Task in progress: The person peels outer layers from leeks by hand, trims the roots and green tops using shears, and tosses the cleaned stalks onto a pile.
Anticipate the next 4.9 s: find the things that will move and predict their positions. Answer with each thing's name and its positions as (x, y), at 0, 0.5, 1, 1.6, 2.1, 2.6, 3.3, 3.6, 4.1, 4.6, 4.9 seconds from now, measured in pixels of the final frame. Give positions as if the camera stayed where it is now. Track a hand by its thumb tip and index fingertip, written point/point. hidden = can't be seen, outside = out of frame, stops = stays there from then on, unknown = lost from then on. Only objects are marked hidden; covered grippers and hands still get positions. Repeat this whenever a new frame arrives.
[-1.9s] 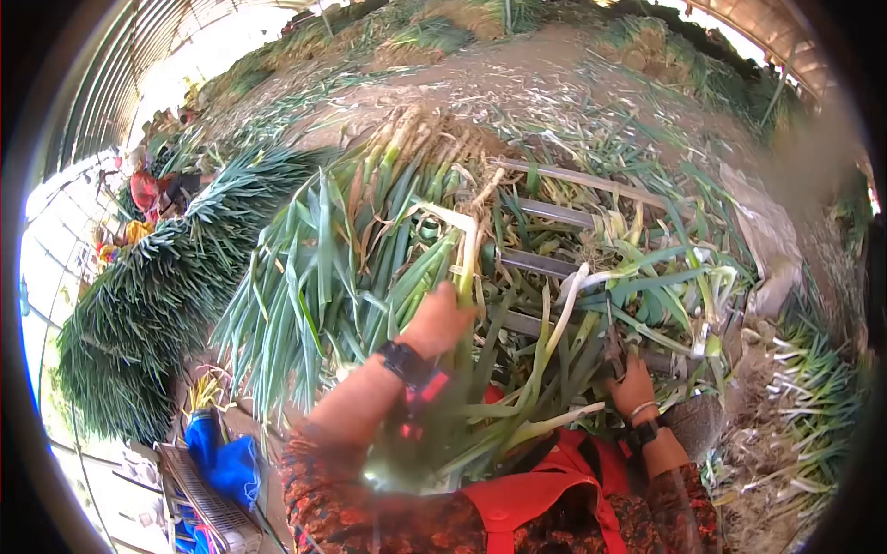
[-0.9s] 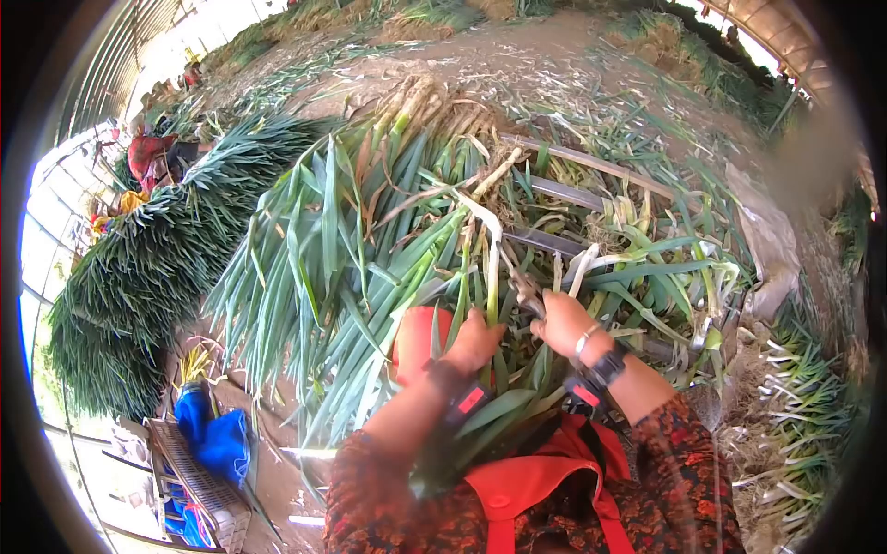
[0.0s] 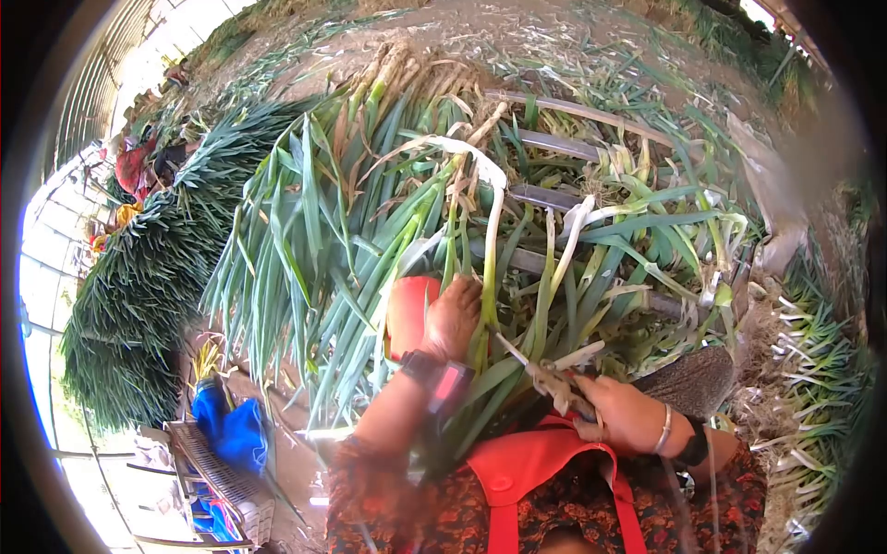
metal shears: (545, 378) (539, 312) (533, 267) (608, 270) (586, 238) (589, 301) (610, 308) (618, 310) stops
thick leek with loose skin: (488, 298) (489, 296) (476, 277) (522, 271) (524, 275) (526, 272) (486, 317) (479, 337) (496, 347) (458, 344) (459, 368)
slender white leek: (550, 294) (550, 294) (550, 294) (550, 294) (550, 294) (550, 294) (518, 326) (523, 346) (518, 350) (483, 351) (483, 373)
left hand: (453, 276)/(476, 276) (456, 279)/(472, 274) (475, 275)/(481, 273) (539, 279)/(534, 282) (543, 284)/(539, 288) (537, 280)/(542, 283) (500, 358)/(499, 340) (502, 382)/(494, 361) (505, 374)/(496, 357) (467, 385)/(460, 363) (462, 410)/(467, 378)
right hand: (577, 429)/(575, 387) (562, 355)/(569, 328) (549, 313)/(557, 285) (606, 310)/(622, 293) (594, 268)/(604, 255) (596, 340)/(612, 316) (567, 277)/(569, 276) (652, 247)/(652, 243) (598, 221)/(604, 211) (524, 211)/(525, 214) (646, 171)/(653, 169)

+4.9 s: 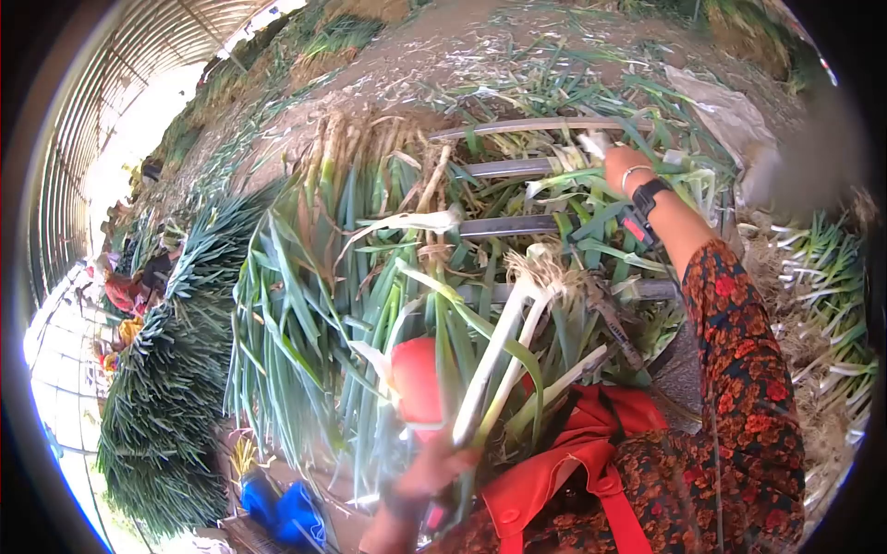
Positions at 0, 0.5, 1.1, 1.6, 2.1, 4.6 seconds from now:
thick leek with loose skin: (467, 415) (489, 415) (528, 382) (454, 395) (520, 322) hidden
slender white leek: (492, 413) (514, 410) (545, 388) (472, 388) (503, 345) hidden
left hand: (480, 453)/(477, 422) (493, 452)/(493, 423) (525, 414)/(525, 386) (456, 444)/(450, 423) (531, 330)/(559, 315) (565, 305)/(557, 293)
right hand: (595, 169)/(601, 163) (608, 220)/(611, 212) (597, 297)/(575, 272) (682, 240)/(681, 236) (559, 387)/(558, 346) (590, 327)/(596, 295)

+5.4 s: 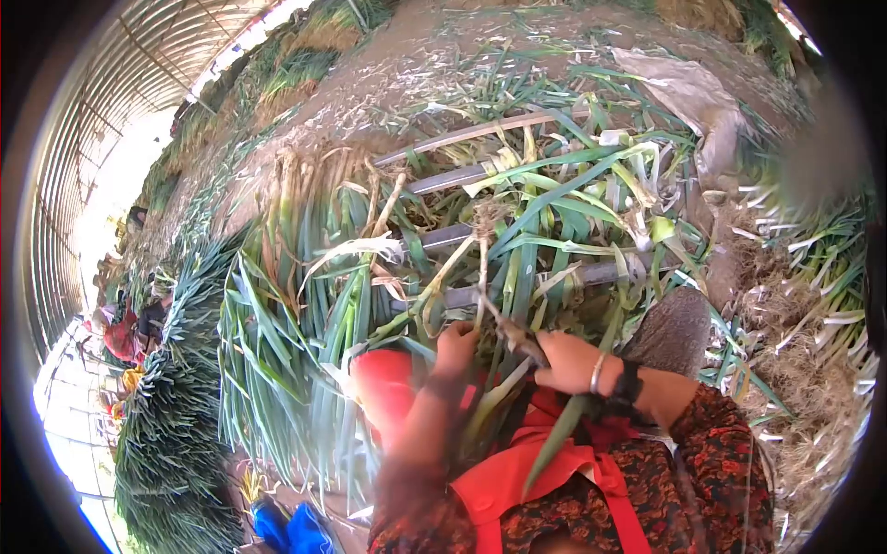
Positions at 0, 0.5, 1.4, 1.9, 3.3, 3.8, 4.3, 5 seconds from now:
metal shears: (513, 332) (537, 319) (596, 295) (585, 323) (585, 323) (554, 319) (556, 295) (516, 368)
thin leek with brown stem: (443, 277) (430, 290) (483, 302) (455, 170) hidden hidden hidden hidden
long leafy leek: hidden hidden hidden hidden (370, 253) (369, 260) (318, 230) (444, 300)
left hand: (479, 331)/(478, 331) (432, 305)/(430, 301) (490, 341)/(473, 327) (474, 180)/(463, 182) (361, 290)/(347, 281) (372, 295)/(352, 278) (311, 284)/(302, 264) (441, 323)/(438, 322)
right hand: (538, 376)/(541, 347) (545, 358)/(556, 324) (593, 336)/(617, 301) (629, 199)/(652, 196) (558, 226)/(569, 218) (538, 342)/(552, 288) (581, 343)/(581, 316) (539, 396)/(541, 375)

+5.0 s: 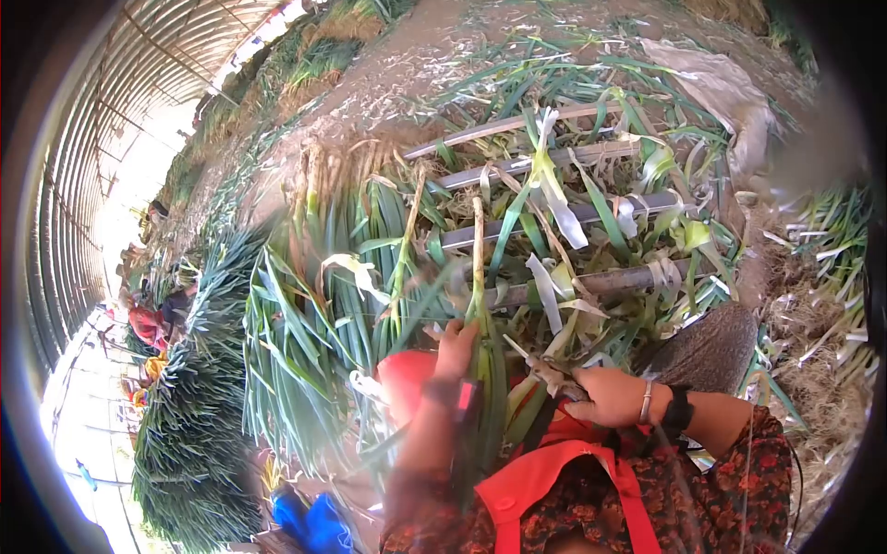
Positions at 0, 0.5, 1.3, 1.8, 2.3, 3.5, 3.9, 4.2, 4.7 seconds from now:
metal shears: (547, 374) (506, 300) (506, 307) (539, 290) (624, 259) (597, 269) (554, 354) (546, 309) (530, 246)
long leafy leek: (478, 305) (471, 304) (466, 312) (484, 346) (415, 295) stops
yellow-green stemmed leek: (399, 277) (399, 277) (399, 277) (399, 277) (402, 249) (474, 280) (502, 298) stops
left hand: (474, 326)/(470, 323) (470, 320)/(467, 324) (483, 328)/(462, 319) (493, 366)/(472, 353) (433, 266)/(428, 273) (481, 295)/(471, 290) (513, 323)/(502, 317) stops
right hand: (571, 408)/(575, 386) (515, 331)/(529, 323) (529, 350)/(539, 334) (564, 319)/(575, 303) (623, 283)/(637, 266) (601, 309)/(612, 288) (571, 392)/(579, 367) (559, 339)/(569, 329) (538, 285)/(555, 280)

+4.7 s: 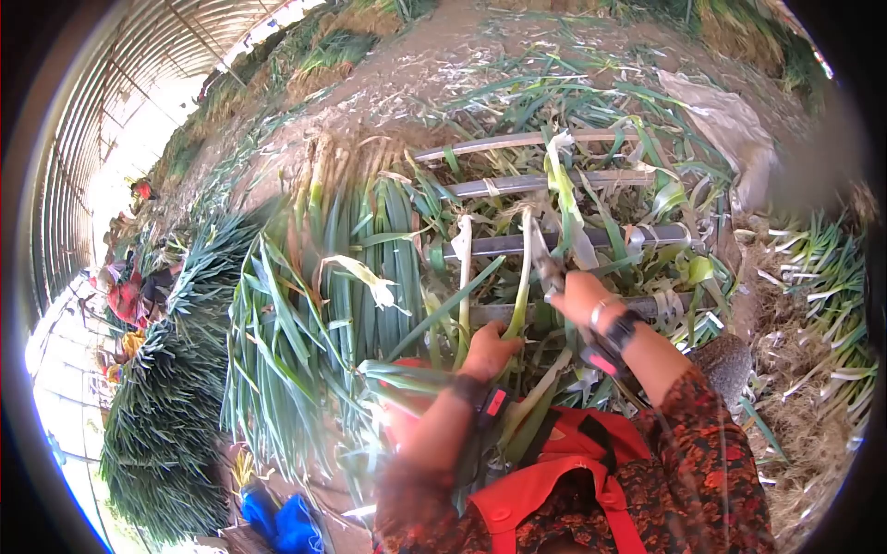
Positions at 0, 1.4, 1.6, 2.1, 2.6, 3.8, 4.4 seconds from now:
metal shears: (546, 266) (482, 299) (491, 282) (594, 293) hidden (606, 334) (606, 334)
long leafy leek: (464, 325) (478, 338) (475, 330) (532, 368) (775, 486) (563, 462) (702, 156)
yellow-green stemmed leek: (517, 319) (503, 276) (503, 276) (504, 320) (566, 402) (507, 407) (690, 159)
left hand: (521, 342)/(508, 334) (486, 337)/(469, 321) (481, 334)/(457, 313) (488, 344)/(476, 320) (503, 426)/(503, 391) (478, 414)/(478, 404) (348, 321)/(334, 305)
right hand: (552, 306)/(567, 303) (494, 325)/(504, 312) (502, 314)/(515, 303) (591, 321)/(609, 304) (621, 272)/(624, 272) (669, 252)/(673, 231) (739, 169)/(733, 148)

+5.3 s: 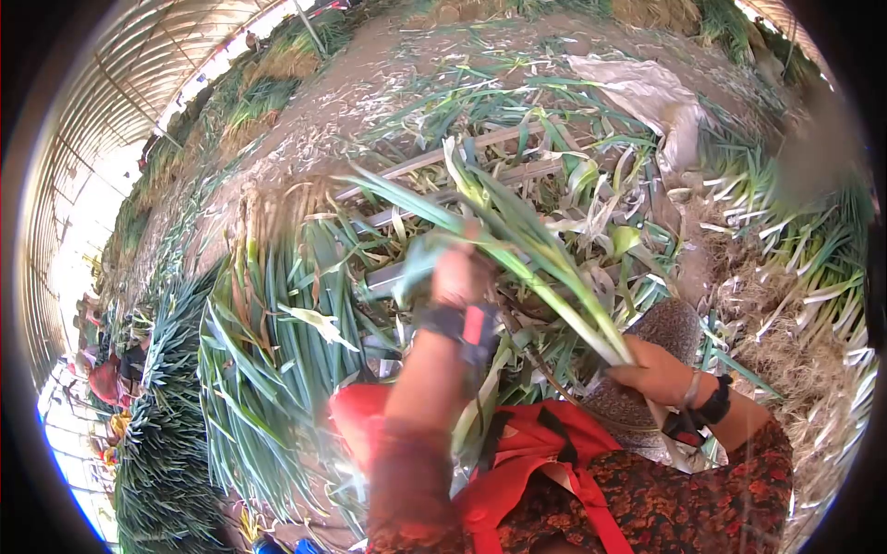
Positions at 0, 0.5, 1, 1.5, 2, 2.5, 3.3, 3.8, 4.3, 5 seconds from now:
metal shears: (516, 332) hidden hidden hidden (514, 299) (532, 256) (614, 184) (612, 222) (620, 187) (533, 205)
long leafy leek: (589, 332) (580, 356) (711, 256) hidden hidden hidden hidden hidden hidden hidden
yellow-green stemmed leek: (603, 321) (603, 350) (760, 270) hidden hidden hidden hidden hidden hidden hidden
handful of leek leaf scraps: hidden hidden hidden hidden (481, 403) (509, 415) (493, 183) (538, 330) (414, 153) (435, 206)
left hand: (468, 226)/(478, 223) (483, 280)/(496, 284) (704, 284)/(698, 223) (493, 319)/(489, 307) (442, 347)/(418, 343) (531, 412)/(532, 387) (526, 219)/(486, 207) (559, 373)/(569, 359) (404, 173)/(380, 156) (322, 331)/(292, 315)
right hand: (612, 373)/(610, 355) (591, 390)/(595, 373) (705, 343)/(707, 321) (760, 157)/(764, 160) (524, 355)/(539, 311) (555, 305)/(555, 267) (618, 240)/(621, 203) (619, 249)/(617, 208) (625, 227)/(632, 200) (558, 261)/(555, 221)

